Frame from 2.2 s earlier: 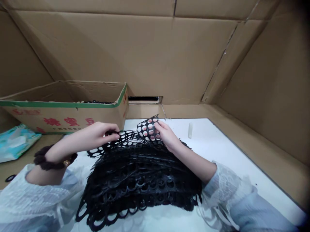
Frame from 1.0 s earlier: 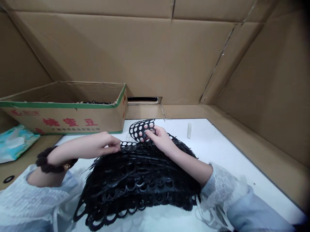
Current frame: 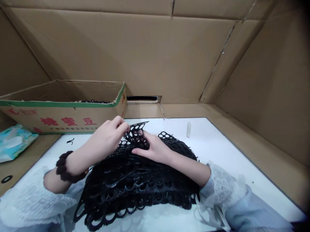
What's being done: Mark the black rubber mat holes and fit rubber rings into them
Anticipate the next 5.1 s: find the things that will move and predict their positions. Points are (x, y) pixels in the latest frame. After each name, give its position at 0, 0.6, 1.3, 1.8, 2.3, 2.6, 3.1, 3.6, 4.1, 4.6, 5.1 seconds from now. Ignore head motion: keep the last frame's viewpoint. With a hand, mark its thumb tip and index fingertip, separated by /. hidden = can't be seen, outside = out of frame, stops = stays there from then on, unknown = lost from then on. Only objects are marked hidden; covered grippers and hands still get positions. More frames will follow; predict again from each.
left hand: (123, 132)/(128, 133) (127, 156)/(129, 152) (117, 149)/(118, 154) (117, 143)/(117, 146) (117, 145)/(122, 144) (118, 141)/(119, 142) (120, 133)/(122, 133) (127, 130)/(126, 126) (119, 157)/(124, 157) (119, 150)/(117, 157) (124, 135)/(123, 133)
right hand: (134, 149)/(134, 137) (142, 136)/(139, 130) (143, 136)/(141, 132) (143, 136)/(140, 132) (143, 136)/(140, 132) (143, 136)/(140, 131) (141, 135)/(139, 129) (137, 142)/(137, 129) (145, 134)/(146, 124) (145, 134)/(146, 125) (142, 138)/(143, 125)

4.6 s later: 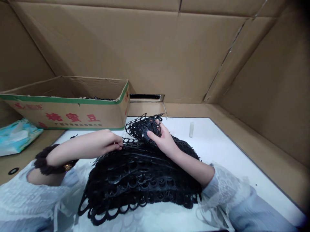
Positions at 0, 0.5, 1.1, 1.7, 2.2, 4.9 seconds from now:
left hand: (122, 146)/(119, 153) (127, 131)/(126, 129) (119, 149)/(121, 153) (121, 147)/(121, 150) (124, 138)/(121, 143) unknown
right hand: (148, 131)/(149, 122) (145, 135)/(146, 122) (148, 132)/(150, 121) (147, 132)/(149, 121) (142, 139)/(143, 124) (146, 135)/(148, 122)

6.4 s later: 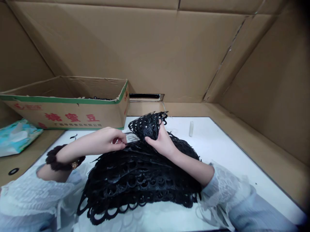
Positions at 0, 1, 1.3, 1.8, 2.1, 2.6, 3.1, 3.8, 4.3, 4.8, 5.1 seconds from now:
bunch of black perforated rubber sheets: (147, 126) (145, 128) (144, 130) (145, 130) (145, 130) stops
left hand: (126, 145)/(125, 148) (124, 142)/(120, 147) (126, 133)/(123, 138) (127, 151)/(127, 150) (126, 148)/(133, 141) (124, 144)/(126, 145) (128, 134)/(130, 131) (128, 136)/(126, 138) (125, 155)/(125, 153) (128, 134)/(130, 133) (122, 162)/(126, 155)
right hand: (148, 136)/(153, 116) (144, 137)/(150, 120) (139, 144)/(147, 121) (146, 137)/(149, 121) (146, 136)/(150, 122) (145, 136)/(150, 122) (144, 138)/(146, 124) (139, 140)/(145, 124) (145, 136)/(148, 126) (141, 140)/(144, 126) (145, 137)/(147, 126)

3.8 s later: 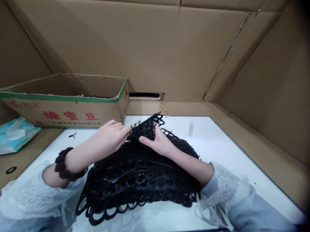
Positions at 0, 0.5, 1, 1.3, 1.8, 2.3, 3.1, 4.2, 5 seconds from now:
left hand: (128, 135)/(127, 137) (126, 154)/(126, 153) (129, 134)/(131, 132) (123, 162)/(126, 154) (127, 137)/(126, 138) (125, 158)/(127, 155) (125, 157)/(126, 150) (129, 141)/(127, 133) (124, 153)/(124, 154)
right hand: (140, 140)/(146, 123) (146, 135)/(149, 125) (142, 140)/(145, 125) (146, 136)/(148, 125) (139, 144)/(144, 124) (146, 136)/(147, 125) (143, 136)/(146, 123) stops

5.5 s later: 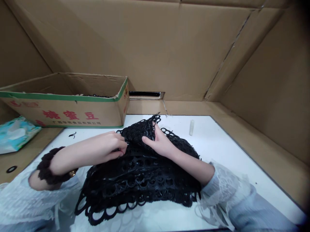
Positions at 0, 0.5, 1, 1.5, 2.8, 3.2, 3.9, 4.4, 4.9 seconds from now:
left hand: (123, 153)/(122, 158) (123, 153)/(120, 158) (121, 155)/(123, 154) (127, 138)/(125, 140) (141, 158)/(128, 149) (134, 142)/(130, 144) (138, 141)/(139, 141) (127, 122)/(137, 115) (129, 154)/(131, 155)
right hand: (143, 137)/(146, 124) (143, 137)/(146, 124) (143, 137)/(145, 124) (137, 146)/(142, 123) (145, 135)/(146, 126) (140, 149)/(141, 123) (149, 136)/(148, 123) (152, 132)/(152, 122) (153, 130)/(154, 123)

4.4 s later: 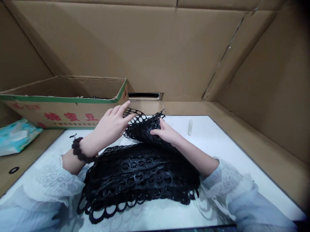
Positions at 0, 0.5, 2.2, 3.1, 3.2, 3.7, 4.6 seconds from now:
left hand: (127, 122)/(136, 115) (129, 153)/(131, 154) unknown

